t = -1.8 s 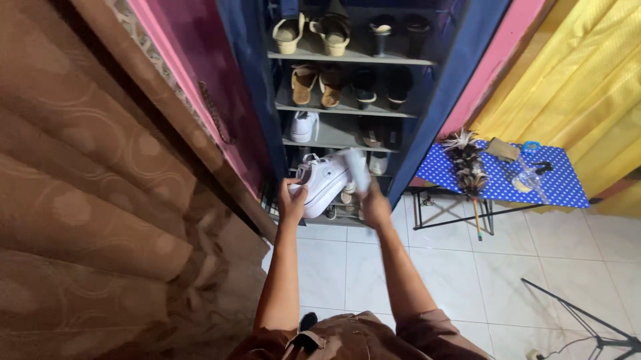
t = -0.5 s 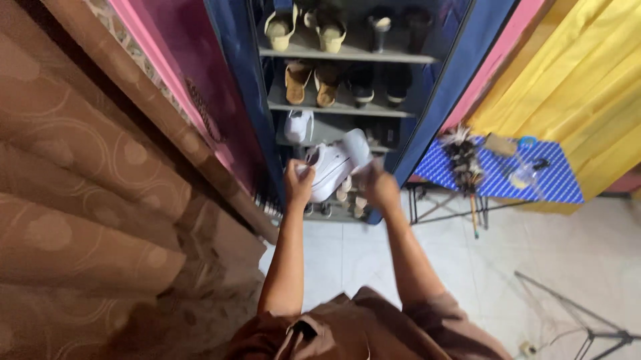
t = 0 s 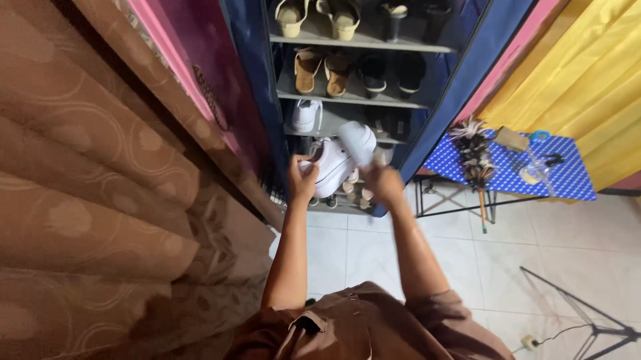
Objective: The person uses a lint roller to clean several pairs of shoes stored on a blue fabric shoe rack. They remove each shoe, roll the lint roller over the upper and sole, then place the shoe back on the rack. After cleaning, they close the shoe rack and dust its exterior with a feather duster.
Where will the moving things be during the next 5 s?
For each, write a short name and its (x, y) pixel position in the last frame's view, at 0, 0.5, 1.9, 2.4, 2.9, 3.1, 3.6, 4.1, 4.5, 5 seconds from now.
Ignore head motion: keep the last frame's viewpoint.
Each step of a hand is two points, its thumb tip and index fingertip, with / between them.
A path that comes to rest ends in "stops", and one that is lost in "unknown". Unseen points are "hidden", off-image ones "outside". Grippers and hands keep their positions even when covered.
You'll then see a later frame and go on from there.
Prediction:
white sneaker: (335, 162) (335, 175) (330, 172) (322, 153) (334, 158) (337, 161) (339, 176) (340, 176) (337, 186) (354, 124)
white-handled shoe brush: (359, 148) (392, 147) (326, 170) (332, 164) (332, 167) (356, 149) (366, 151) (374, 168) (350, 190) (338, 137)
left hand: (317, 164)/(309, 158) (317, 183)/(311, 167) (333, 187)/(321, 169) (327, 179)/(300, 148) (333, 184)/(306, 158) (326, 178)/(310, 161) (336, 186)/(333, 179) (328, 177)/(341, 176) (327, 182)/(342, 179) (325, 156)/(332, 152)
right hand: (359, 168)/(371, 172) (379, 157)/(376, 159) (349, 189)/(341, 163) (349, 184)/(346, 155) (349, 188)/(345, 162) (360, 174)/(367, 149) (370, 175)/(380, 148) (374, 186)/(384, 187) (358, 209)/(361, 194) (350, 154)/(353, 143)

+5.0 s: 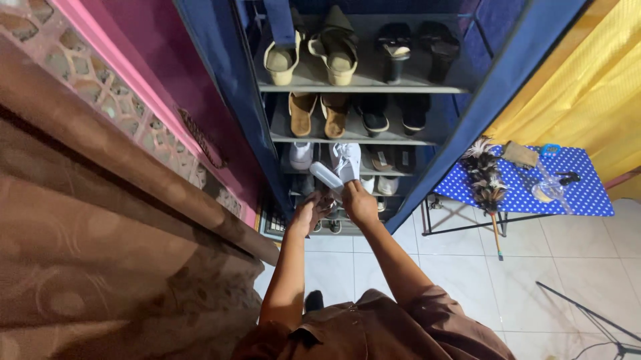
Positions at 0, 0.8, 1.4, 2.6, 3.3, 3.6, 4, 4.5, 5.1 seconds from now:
white-handled shoe brush: (330, 179) (361, 174) (484, 211) (476, 187) (479, 183) (481, 181) stops
blue fabric shoe rack cover flap: hidden hidden hidden hidden hidden hidden outside (354, 160) (364, 121)
left hand: (318, 194)/(325, 190) (346, 188)/(353, 194) (450, 212)/(453, 211) (454, 217)/(452, 217) outside unknown
right hand: (343, 196)/(346, 185) (373, 191)/(373, 171) (477, 228)/(476, 228) (469, 190)/(470, 189) unknown

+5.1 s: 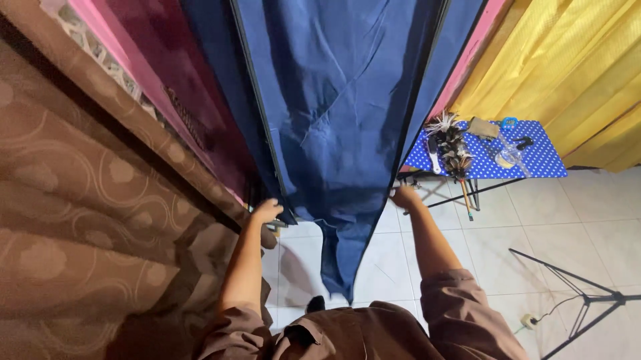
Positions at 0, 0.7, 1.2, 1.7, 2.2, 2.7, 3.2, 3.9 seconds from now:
blue fabric shoe rack cover flap: (335, 125) (335, 125) (323, 100) (310, 74) (292, 85) (297, 118) (287, 134) (279, 154)
right hand: (386, 193)/(392, 189) outside unknown

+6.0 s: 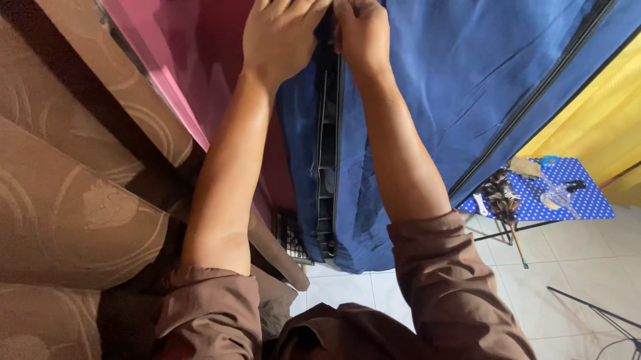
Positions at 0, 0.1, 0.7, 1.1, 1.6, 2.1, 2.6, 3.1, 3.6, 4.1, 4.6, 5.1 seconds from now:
blue fabric shoe rack cover flap: (441, 110) (438, 112) (432, 143) (415, 167) (404, 188) (411, 181) (498, 91) stops
right hand: outside/(336, 20) (335, 19)/(337, 39) (339, 150)/(340, 160) (337, 185)/(337, 193) (341, 229)/(341, 236) (343, 253)/(342, 257) (369, 217)/(371, 215) (422, 194)/(439, 179) (537, 202)/(535, 213) (539, 187)/(536, 199) (534, 189)/(530, 198) (505, 228)/(509, 229)

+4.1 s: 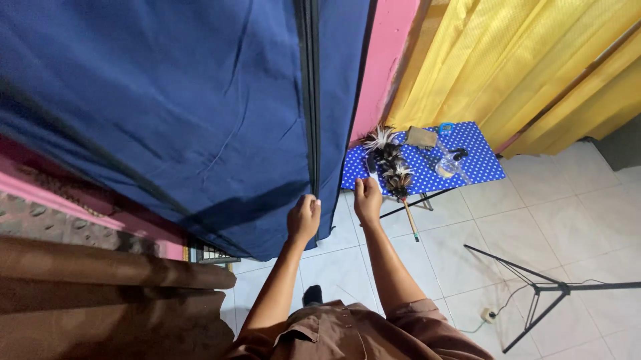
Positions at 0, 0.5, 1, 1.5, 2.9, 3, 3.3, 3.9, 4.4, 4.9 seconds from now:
feather duster: (392, 168) (392, 168) (392, 168) (392, 168) (305, 9) (262, 114) (224, 32) (207, 161) (190, 153) (304, 178)
left hand: (321, 200)/(315, 203) (359, 186)/(358, 180) (370, 184)/(370, 185) (365, 195)/(362, 197) (269, 154)/(270, 151) (261, 162)/(262, 160) (239, 182)/(240, 179) (177, 210)/(180, 208) (204, 222)/(210, 229) (247, 224)/(252, 235)
right hand: (358, 177)/(360, 186) (382, 170)/(382, 177) (388, 199)/(395, 199) (382, 225)/(394, 220) (375, 66)/(373, 54) (356, 90)/(353, 80) (312, 67)/(316, 64) (250, 140)/(262, 135) (276, 161)/(285, 156) (336, 156)/(348, 153)

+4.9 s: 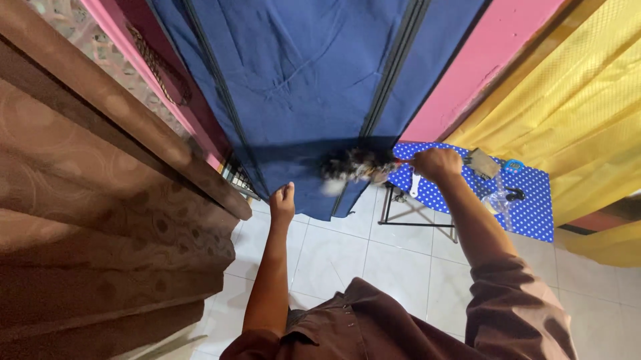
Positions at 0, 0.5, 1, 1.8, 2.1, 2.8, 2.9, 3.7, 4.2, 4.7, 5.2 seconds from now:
feather duster: (361, 168) (327, 153) (331, 183) (313, 180) (292, 172) (324, 179) (328, 169) (470, 3) outside (258, 34) (443, 91)
left hand: (291, 183)/(290, 195) (302, 208)/(303, 220) (282, 205)/(283, 219) (276, 202)/(278, 212) (281, 202)/(282, 213) (298, 200)/(297, 211) (301, 200)/(298, 210) (293, 160)/(291, 170) (261, 139)/(260, 153) (238, 130)/(241, 144) (307, 136)/(303, 150)
right hand: (404, 162)/(414, 164) (392, 173)/(398, 176) (346, 169)/(351, 167) (325, 173)/(328, 171) (319, 176)/(326, 177) (363, 168)/(368, 171) (370, 165)/(376, 170) (456, 102)/(457, 109) (371, 70)/(378, 79) (342, 93)/(354, 100) (423, 171)/(420, 181)

